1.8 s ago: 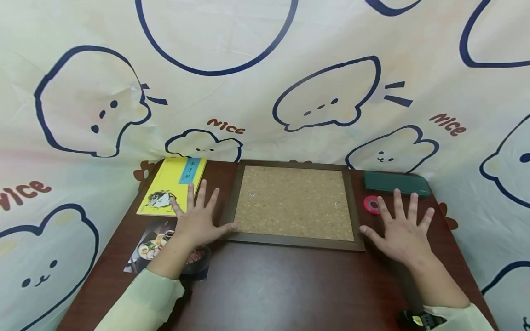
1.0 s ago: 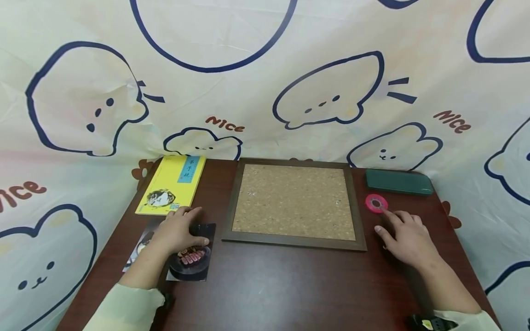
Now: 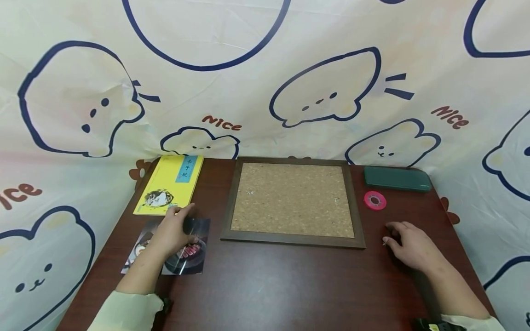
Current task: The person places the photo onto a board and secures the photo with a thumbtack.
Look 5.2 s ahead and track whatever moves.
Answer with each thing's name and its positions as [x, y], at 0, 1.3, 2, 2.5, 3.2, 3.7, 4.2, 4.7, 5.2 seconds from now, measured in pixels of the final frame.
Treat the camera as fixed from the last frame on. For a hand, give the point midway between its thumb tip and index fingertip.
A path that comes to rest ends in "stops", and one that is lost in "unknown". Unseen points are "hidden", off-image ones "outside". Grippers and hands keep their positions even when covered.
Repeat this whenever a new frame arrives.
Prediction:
steak photo: [187, 247] [191, 238] [196, 228] [203, 224] [210, 217] [218, 213] [225, 210] [231, 208] [240, 204]
left hand: [191, 221] [184, 215] [187, 209] [191, 205] [197, 199] [205, 196] [212, 192] [219, 189] [226, 187]
right hand: [380, 233] [387, 241] [386, 237] [382, 229] [370, 219] [357, 215] [344, 209] [334, 205] [320, 203]

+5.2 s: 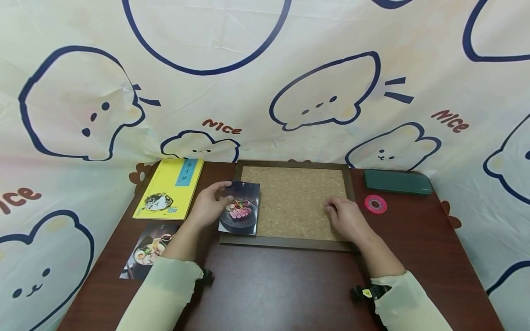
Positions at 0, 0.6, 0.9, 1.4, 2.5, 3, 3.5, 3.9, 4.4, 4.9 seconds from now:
steak photo: [240, 208] [251, 203] [257, 201] [263, 200] stops
left hand: [226, 191] [237, 187] [242, 186] [250, 185] [254, 188] stops
right hand: [321, 207] [306, 203] [298, 201] [286, 197] [276, 187] [272, 183] [267, 180] stops

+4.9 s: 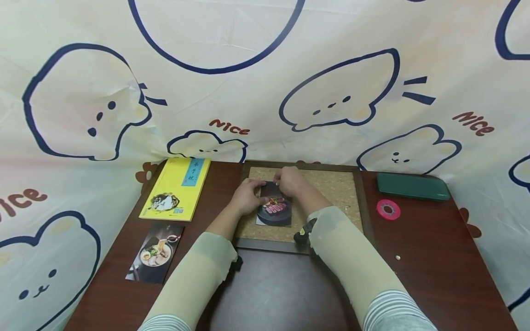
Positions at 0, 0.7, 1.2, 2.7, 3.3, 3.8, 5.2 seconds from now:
left hand: [262, 191] [262, 191] [262, 191] [260, 188] [255, 191] [252, 201] [224, 215]
right hand: [271, 183] [271, 182] [272, 185] [279, 185] [295, 188] [314, 199] [363, 227]

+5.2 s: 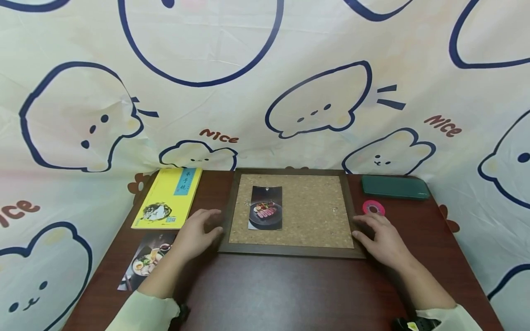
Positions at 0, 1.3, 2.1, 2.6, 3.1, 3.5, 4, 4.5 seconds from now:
ramen photo: [145, 261] [145, 261] [145, 261] [151, 262] [152, 261] [152, 262] [154, 260] [157, 254]
left hand: [216, 221] [170, 234] [151, 242] [144, 244] [142, 248] [142, 249] [140, 242] [144, 240]
right hand: [349, 226] [372, 250] [376, 255] [377, 256] [379, 253] [378, 252] [374, 250] [375, 246]

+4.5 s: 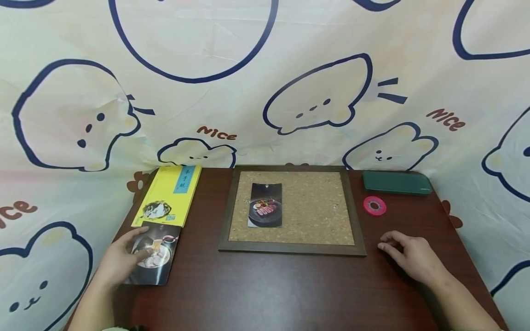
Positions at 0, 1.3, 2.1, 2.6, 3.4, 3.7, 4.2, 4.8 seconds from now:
ramen photo: [154, 254] [184, 229] [204, 216] [220, 209] [254, 199] [263, 198] [273, 197] [290, 200]
left hand: [143, 239] [175, 216] [194, 204] [208, 200] [241, 191] [250, 190] [260, 188] [276, 190]
right hand: [376, 244] [360, 232] [348, 228] [342, 218] [329, 211] [325, 207] [319, 198] [312, 192]

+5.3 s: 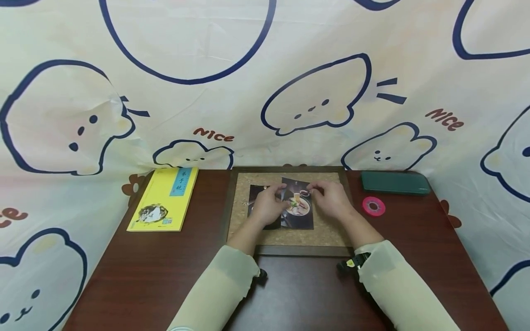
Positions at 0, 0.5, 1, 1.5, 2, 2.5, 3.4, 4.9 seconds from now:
left hand: [283, 194] [289, 197] [291, 198] stops

